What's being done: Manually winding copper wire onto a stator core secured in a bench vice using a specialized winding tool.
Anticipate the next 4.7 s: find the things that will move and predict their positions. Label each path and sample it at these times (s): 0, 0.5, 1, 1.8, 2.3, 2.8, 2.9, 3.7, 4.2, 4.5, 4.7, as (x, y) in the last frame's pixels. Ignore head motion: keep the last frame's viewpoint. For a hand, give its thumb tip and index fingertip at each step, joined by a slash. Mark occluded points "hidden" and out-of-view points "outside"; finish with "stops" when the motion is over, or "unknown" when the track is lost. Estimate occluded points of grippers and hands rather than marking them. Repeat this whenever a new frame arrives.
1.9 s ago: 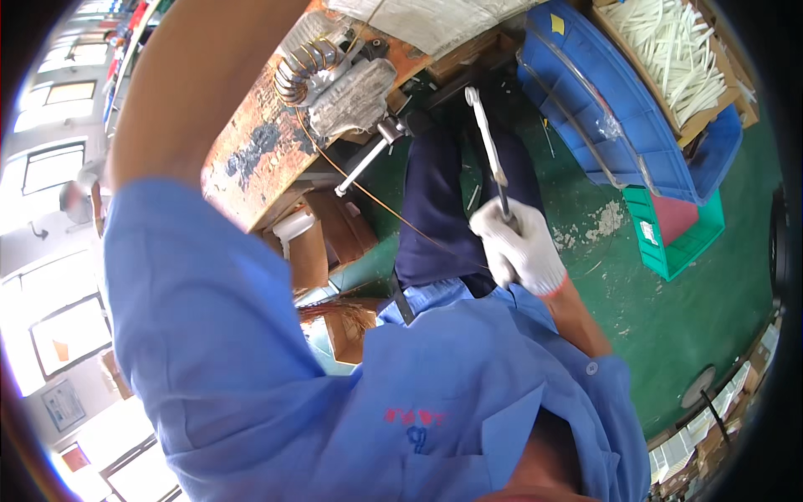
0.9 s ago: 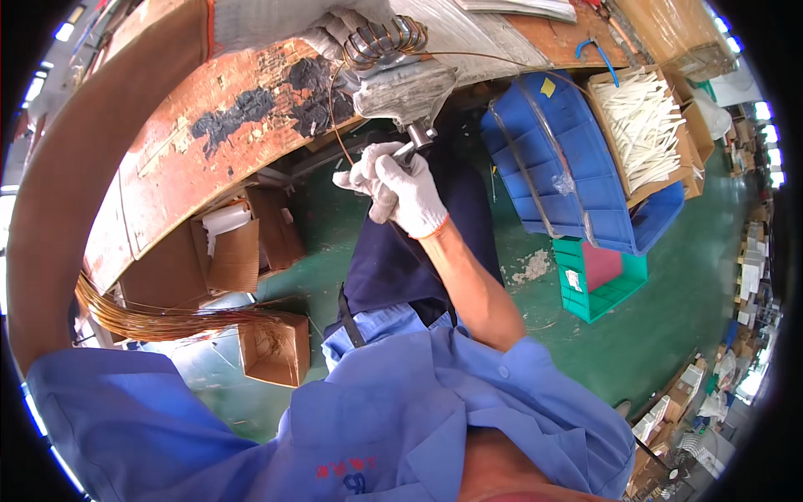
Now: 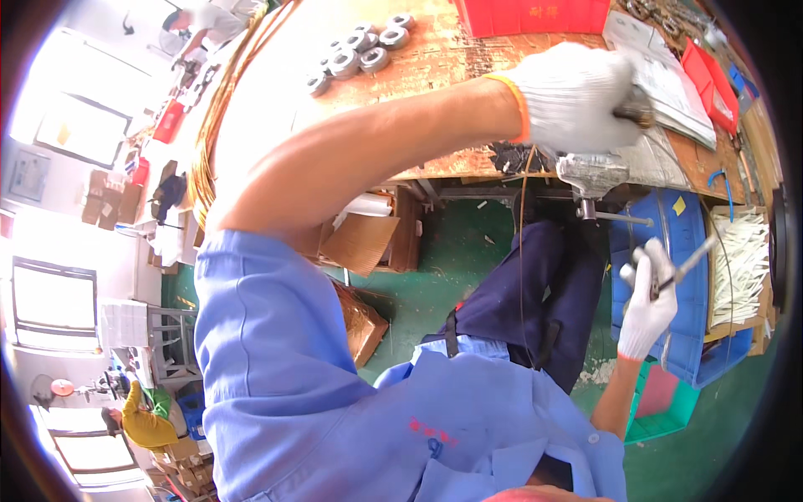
white-taped winding hook tool: (674, 277) (611, 357) (659, 405) (613, 294) (533, 213) (547, 232) (641, 229) (711, 175) (677, 179) (683, 179) (697, 187)
ring core with copper windings: (632, 108) (658, 259) (579, 363) (642, 127) (597, 120) (603, 131) (580, 117) (595, 131) stops
metal vice handle: (620, 218) (620, 218) (620, 218) (588, 213) (565, 210) (625, 214) (536, 200) (569, 215) hidden hidden hidden
copper wire strand: (522, 213) hidden hidden hidden (565, 64) (570, 76) (553, 107) (608, 78) (608, 78) (635, 160) (540, 63)
left hand: (640, 147)/(620, 109) (645, 274)/(652, 266) (563, 400)/(562, 373) (653, 158)/(644, 136) (594, 89)/(587, 100) (598, 116)/(595, 105) (583, 116)/(577, 101) (514, 176)/(545, 181) (676, 214)/(653, 224) (601, 262)/(626, 226) (595, 266)/(620, 243)
right hand: (647, 259)/(650, 243) (593, 378)/(579, 397) (628, 428)/(620, 442) (568, 309)/(564, 292) (548, 246)/(540, 226) (569, 226)/(576, 204) (602, 220)/(602, 202) (688, 157)/(676, 150) (665, 197)/(659, 208) (659, 191)/(653, 202) (677, 192)/(665, 195)

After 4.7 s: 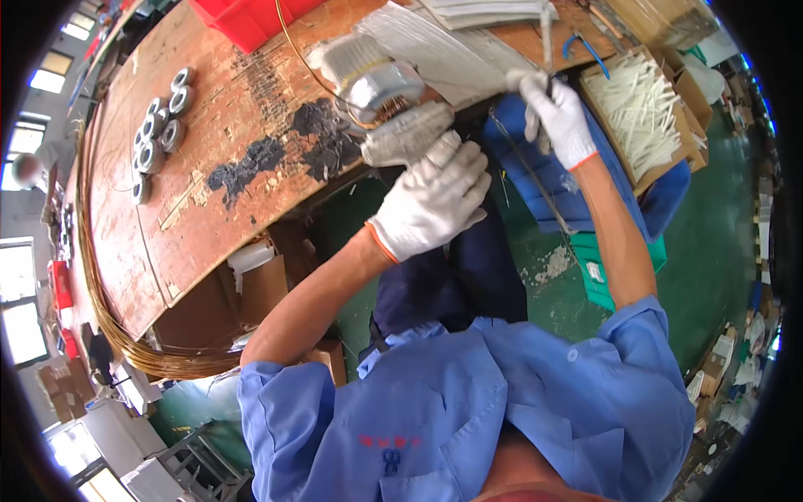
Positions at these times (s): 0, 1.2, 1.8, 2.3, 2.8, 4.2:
white-taped winding hook tool: (548, 69) (466, 184) (461, 174) (520, 391) (558, 315) (464, 347)
copper wire strand: (299, 53) hidden hidden (530, 255) (276, 269) (325, 55)
left hand: (468, 215)/(480, 182) (162, 6)/(186, 23) outside (314, 66)/(305, 69) (223, 111)/(268, 64) (211, 15)/outside
right hand: (525, 87)/(514, 95) (470, 211)/(458, 208) (468, 218)/(481, 200) (527, 414)/(535, 408) (552, 341)/(558, 336) (477, 388)/(477, 387)

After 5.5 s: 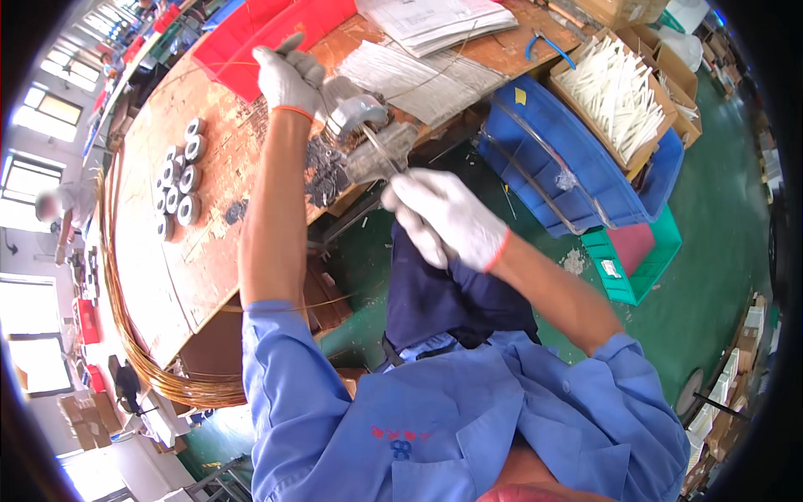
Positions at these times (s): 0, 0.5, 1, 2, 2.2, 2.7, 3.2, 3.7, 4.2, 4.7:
white-taped winding hook tool: (394, 169) (530, 391) (393, 169) (382, 167) (422, 204) (518, 332) (458, 365) (394, 201) (476, 278) (432, 241)
copper wire strand: (232, 63) (469, 280) (172, 268) (237, 31) (258, 43) (333, 92) outside (260, 13) (416, 192) (323, 92)
left hand: (254, 48)/(303, 35) (252, 107)/(226, 95) (259, 40)/(302, 35) (267, 31)/(300, 35) (268, 35)/(283, 50) outside/(352, 10) (246, 27)/(270, 34) (289, 56)/(298, 53) (301, 79)/(301, 67) outside/(321, 19)
right hand: (400, 181)/(397, 212) (542, 428)/(537, 423) (393, 183)/(386, 211) (392, 192)/(390, 224) (433, 233)/(429, 264) (531, 357)/(521, 372) (478, 377)/(476, 386) (420, 208)/(401, 243) (492, 300)/(489, 329) (448, 256)/(448, 294)

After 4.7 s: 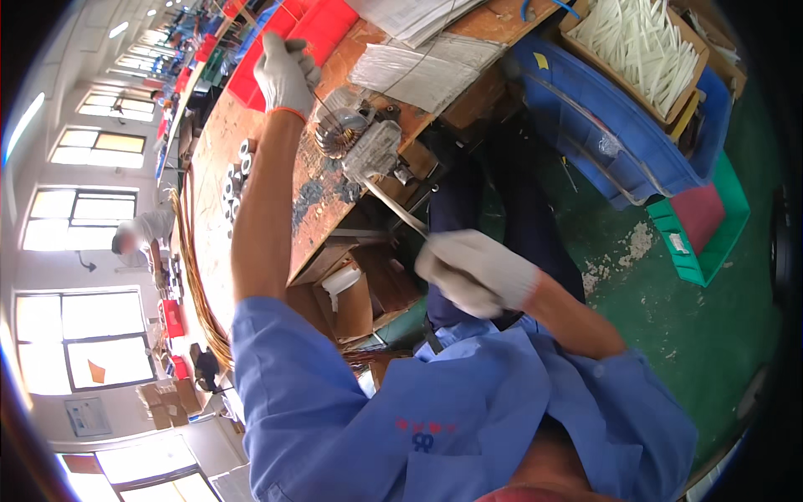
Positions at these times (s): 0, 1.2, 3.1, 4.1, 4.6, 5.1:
white-taped winding hook tool: (423, 230) (386, 191) (434, 255) (494, 264) (519, 243) (492, 229)
copper wire strand: (324, 107) hidden (372, 157) hidden hidden hidden
left hand: (269, 33)/(302, 45) (260, 76)/(291, 80) (279, 71)/(304, 77) (485, 29)/(459, 32) (514, 37)/(484, 47) outside
right hand: (440, 243)/(442, 280) (399, 204)/(411, 241) (459, 272)/(472, 312) (504, 287)/(502, 308) (523, 263)/(517, 282) (494, 250)/(490, 271)

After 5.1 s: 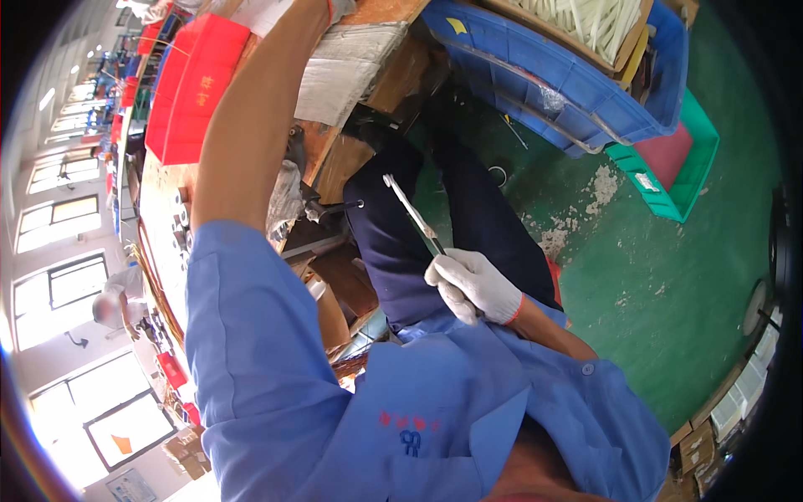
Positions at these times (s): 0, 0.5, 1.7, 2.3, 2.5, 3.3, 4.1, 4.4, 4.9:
white-taped winding hook tool: (433, 238) (334, 202) (177, 183) (134, 207) (133, 95) (314, 19) (335, 48) (418, 116) (306, 380)
ring core with copper windings: hidden (257, 155) (243, 306) (250, 303) (217, 293) hidden hidden hidden hidden
bare grey ring core: hidden hidden hidden hidden hidden (195, 210) (248, 227) (243, 177) (249, 173)
metal vice handle: (339, 207) (326, 213) hidden hidden (342, 206) (342, 206) (342, 206) (342, 206) (305, 245)
copper wire strand: hidden (364, 74) (215, 243) (231, 268) (172, 236) hidden hidden hidden hidden
left hand: outside (278, 160)/(251, 123) (264, 273)/(264, 264) (293, 300)/(282, 277) (227, 261)/(235, 254) (203, 181)/(182, 189) (222, 224)/(248, 217) (190, 171)/(225, 156) (202, 162)/(240, 151)
right hand: (440, 261)/(440, 282) (334, 221)/(339, 207) (187, 258)/(197, 247) (149, 229)/(186, 258) (130, 118)/(157, 124) (313, 48)/(327, 53) (327, 78)/(330, 73) (403, 155)/(392, 156) (327, 399)/(321, 412)

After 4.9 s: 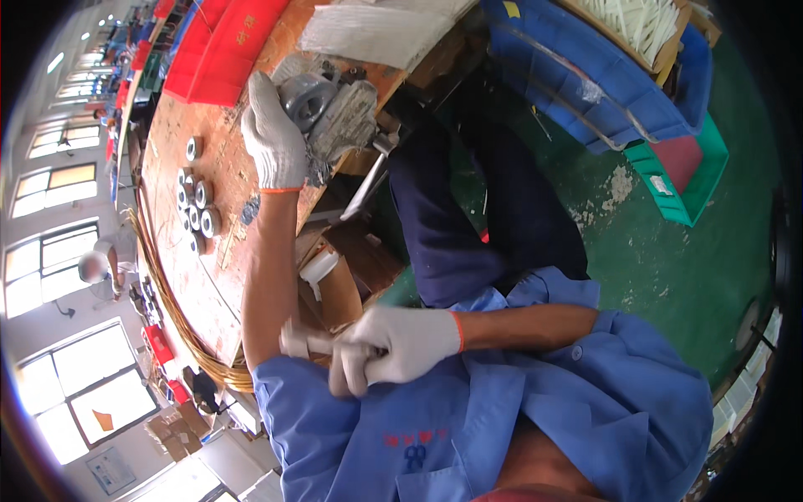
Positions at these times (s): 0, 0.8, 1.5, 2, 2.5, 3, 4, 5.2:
white-taped winding hook tool: (345, 346) (436, 142) (450, 148) (306, 230) (500, 48) (486, 87) (370, 35) (488, 105)
metal vice handle: (366, 183) (353, 165) (354, 182) (384, 157) (395, 133) (381, 161) stops
copper wire strand: hidden hidden hidden hidden hidden (266, 362) hidden (559, 135)
left hand: (257, 76)/(298, 78) (265, 140)/(292, 129) (253, 106)/(287, 99) (276, 70)/(294, 82) (274, 288)/(285, 283) (278, 351)/(281, 358) (110, 49)/(135, 28) (287, 83)/(301, 87)
right hand: (370, 370)/(363, 386) (389, 206)/(384, 198) (414, 154)/(412, 178) (346, 201)/(334, 179) (465, 52)/(446, 44) (475, 113)/(476, 104) (330, 82)/(339, 104) (451, 91)/(434, 78)

